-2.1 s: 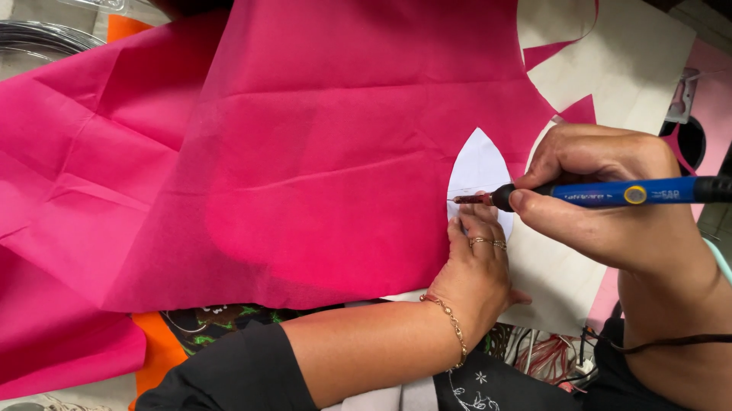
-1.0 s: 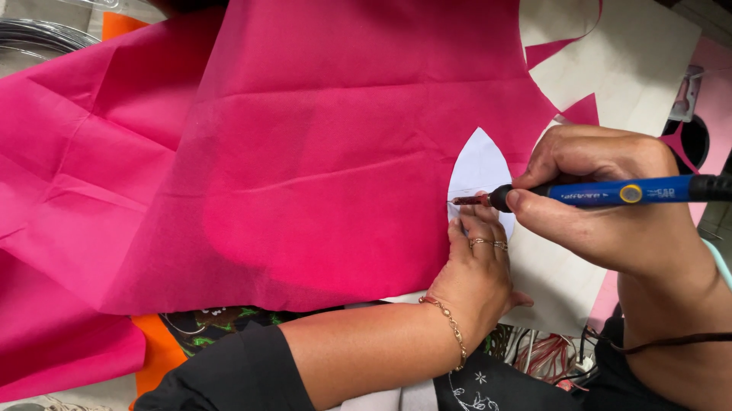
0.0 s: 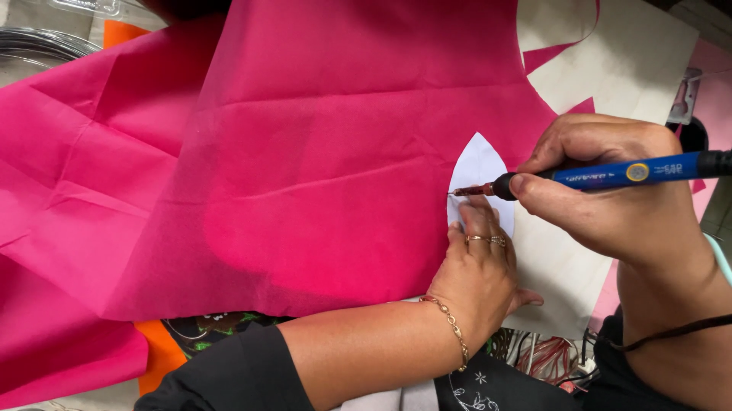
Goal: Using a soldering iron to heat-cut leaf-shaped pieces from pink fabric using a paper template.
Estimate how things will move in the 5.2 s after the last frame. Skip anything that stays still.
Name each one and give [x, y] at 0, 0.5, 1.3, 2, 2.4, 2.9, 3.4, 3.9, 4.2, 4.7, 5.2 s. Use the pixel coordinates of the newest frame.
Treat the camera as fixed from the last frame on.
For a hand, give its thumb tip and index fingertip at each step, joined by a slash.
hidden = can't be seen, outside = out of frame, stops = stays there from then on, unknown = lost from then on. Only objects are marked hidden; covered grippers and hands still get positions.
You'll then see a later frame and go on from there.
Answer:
blue soldering iron: [602, 176] [609, 164] [617, 146] [624, 139] [631, 132] [635, 127] [640, 122] [643, 114] [645, 111] [649, 107] [651, 102]
left hand: [540, 296]/[493, 214] [540, 298]/[495, 215] [547, 297]/[493, 212] [550, 294]/[493, 210] [554, 294]/[496, 209] [554, 289]/[501, 199] [559, 288]/[503, 193] [560, 285]/[504, 188] [563, 283]/[506, 187] stops
right hand: [515, 173]/[532, 180] [514, 164]/[539, 175] [532, 145]/[550, 153] [546, 136]/[552, 143] [550, 128]/[558, 135] [551, 122]/[560, 131] [551, 115]/[561, 129] [554, 107]/[562, 122] [559, 105]/[564, 118] [559, 97]/[564, 108] [565, 93]/[568, 104]

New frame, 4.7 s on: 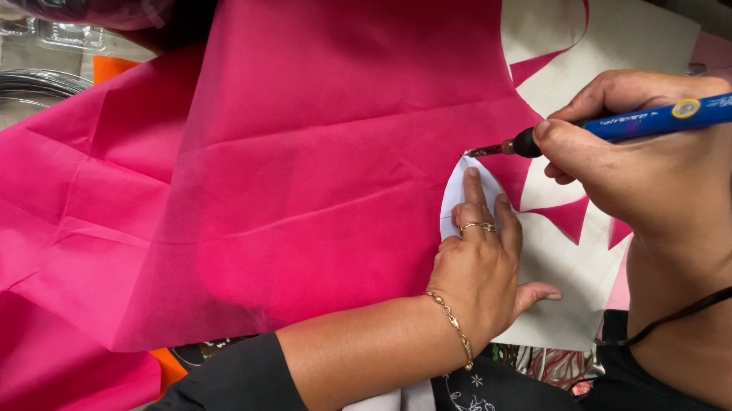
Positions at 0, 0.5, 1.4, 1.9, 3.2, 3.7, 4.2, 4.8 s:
blue soldering iron: [636, 123] [638, 118] [647, 124] [674, 158] [518, 367] [497, 353] [493, 348] [504, 355]
white leaf-shaped paper template: [474, 208] [473, 208] [473, 208] [469, 199] [484, 217] [486, 221] stops
left hand: [561, 295]/[500, 194] [560, 294]/[499, 194] [561, 292]/[497, 195] [488, 235]/[496, 193] [472, 158]/[474, 174] [486, 168]/[486, 182] [486, 167]/[486, 182] [480, 168]/[484, 184]
right hand: [542, 114]/[548, 125] [547, 110]/[551, 121] [555, 115]/[568, 130] [576, 129]/[597, 153] [495, 303]/[506, 320] [478, 294]/[488, 305] [473, 287]/[482, 297] [478, 294]/[490, 307]

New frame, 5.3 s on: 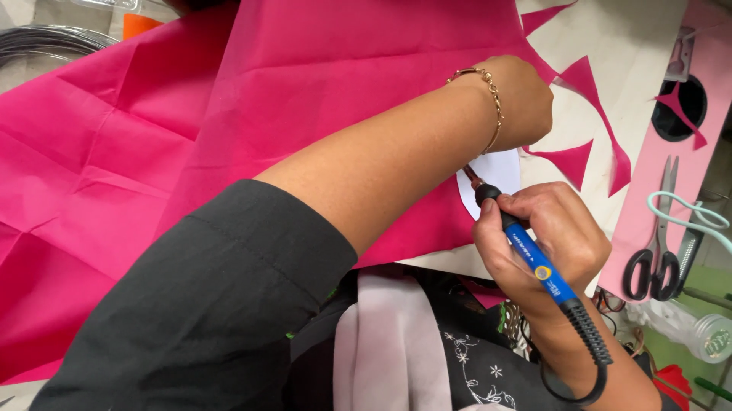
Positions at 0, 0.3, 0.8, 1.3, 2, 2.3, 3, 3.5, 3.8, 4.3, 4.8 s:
blue soldering iron: [526, 248] [536, 248] [543, 252] [545, 260] [551, 266] [551, 269] [556, 271] [564, 248] [567, 242] [569, 239] [568, 236]
left hand: [490, 112]/[491, 130] [485, 115]/[489, 127] [481, 116]/[489, 126] [483, 117]/[487, 129] [483, 122]/[487, 131] [479, 123]/[484, 133] stops
right hand: [495, 197]/[507, 212] [500, 200]/[510, 216] [504, 203]/[513, 216] [506, 213]/[515, 224] [507, 215]/[518, 231] [508, 218]/[519, 233] [507, 221]/[520, 236] [508, 204]/[525, 216] [509, 200]/[525, 215] [506, 194]/[525, 208] [507, 192]/[524, 203]

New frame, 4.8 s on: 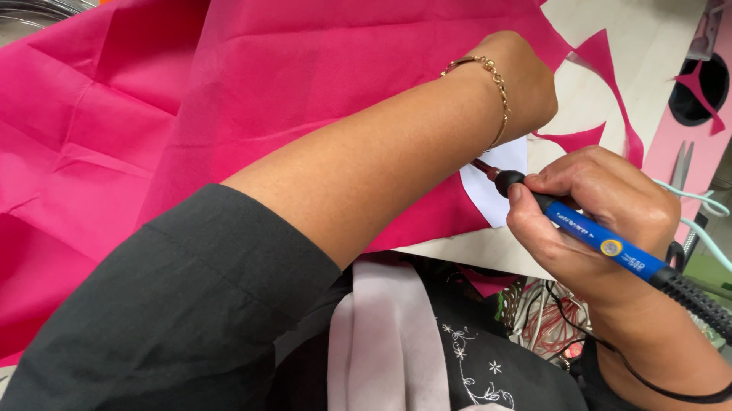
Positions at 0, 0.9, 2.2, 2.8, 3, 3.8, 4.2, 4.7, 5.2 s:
blue soldering iron: [583, 228] [586, 239] [596, 267] [608, 271] [608, 271] [621, 279] [626, 283] [632, 286] [635, 292]
white leaf-shaped paper template: [504, 154] [505, 155] [506, 168] [508, 170] stops
left hand: [487, 109]/[494, 117] [490, 109]/[496, 119] [485, 115]/[484, 136] [488, 131]/[488, 144] [486, 131]/[485, 146] [480, 145]/[481, 155] [481, 153]/[483, 153] [481, 153]/[479, 155] [476, 157]/[478, 153]
right hand: [518, 179]/[536, 192] [521, 190]/[535, 209] [524, 220]/[545, 231] [535, 227]/[555, 236] [535, 226]/[556, 237] [547, 240]/[570, 245] [552, 245]/[572, 250] [555, 247]/[576, 252] [557, 252]/[580, 257]

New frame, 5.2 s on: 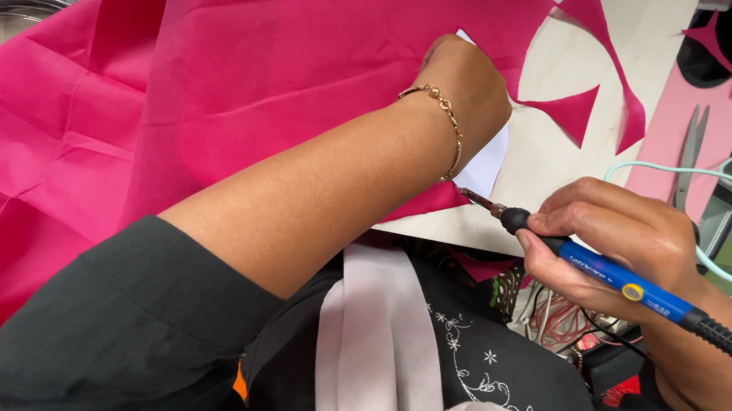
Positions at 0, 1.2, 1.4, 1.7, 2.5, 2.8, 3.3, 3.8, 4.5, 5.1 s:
blue soldering iron: [599, 268] [611, 281] [612, 284] [615, 287] [624, 297] [647, 322] [724, 139] outside outside outside
white leaf-shaped paper template: [486, 148] [486, 148] [484, 148] [483, 148] [483, 145] [487, 131] [478, 113] [478, 113] [478, 113] [484, 114]
left hand: [449, 133]/[454, 129] [448, 137]/[449, 130] [446, 142]/[448, 131] [444, 139]/[449, 128] [440, 130]/[452, 114] [444, 130]/[447, 119] [458, 160]/[467, 75] [452, 146]/[452, 47] [459, 146]/[442, 44] [415, 115]/[417, 46]
right hand: [519, 228]/[543, 232] [529, 237]/[550, 243] [529, 239]/[551, 243] [531, 242]/[553, 245] [540, 250]/[560, 254] [555, 270]/[574, 267] [701, 112]/[714, 106] outside [591, 124]/[603, 88] [463, 199]/[467, 154]

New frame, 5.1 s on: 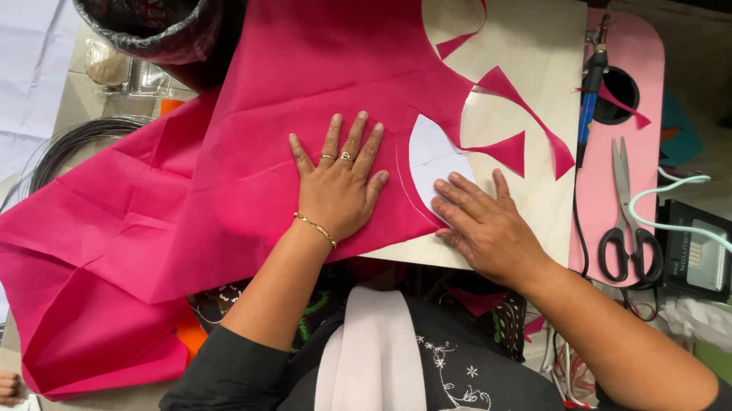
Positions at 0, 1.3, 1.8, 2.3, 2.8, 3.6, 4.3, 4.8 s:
white leaf-shaped paper template: [439, 168] [507, 258] [477, 222] [477, 222] [477, 222] [477, 228] [488, 236] [485, 241]
leaf-shaped pink fabric piece: hidden [449, 240] [517, 89] outside outside hidden hidden hidden
left hand: [385, 173]/[381, 128] [380, 148]/[378, 103] [358, 178]/[343, 131] [357, 182]/[345, 131] [361, 184]/[347, 135] [181, 312]/[178, 304] [175, 295]/[159, 287] [155, 327]/[141, 316]
right hand: [432, 232]/[428, 197] [455, 284]/[442, 268] [560, 82]/[565, 59] outside outside [433, 226]/[435, 199] [463, 270]/[472, 236] [387, 305]/[385, 264]

